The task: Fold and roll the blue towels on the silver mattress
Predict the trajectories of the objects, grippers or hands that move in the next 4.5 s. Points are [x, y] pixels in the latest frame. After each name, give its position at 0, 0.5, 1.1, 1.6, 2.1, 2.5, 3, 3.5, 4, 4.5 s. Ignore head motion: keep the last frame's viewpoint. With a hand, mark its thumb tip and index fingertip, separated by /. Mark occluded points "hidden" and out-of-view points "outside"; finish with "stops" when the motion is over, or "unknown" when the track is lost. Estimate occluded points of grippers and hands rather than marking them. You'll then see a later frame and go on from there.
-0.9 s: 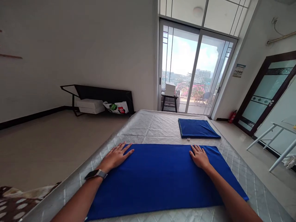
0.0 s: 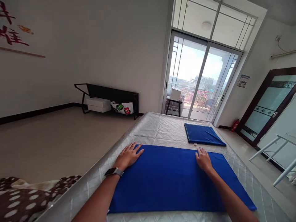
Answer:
right hand: [196, 152]/[196, 147] [191, 155]/[191, 150] [216, 156]/[218, 153] [163, 156]/[164, 148] [203, 156]/[204, 150] [214, 156]/[215, 151] [205, 152]/[205, 147] [185, 155]/[188, 149] [217, 155]/[219, 151] [173, 165]/[176, 154]

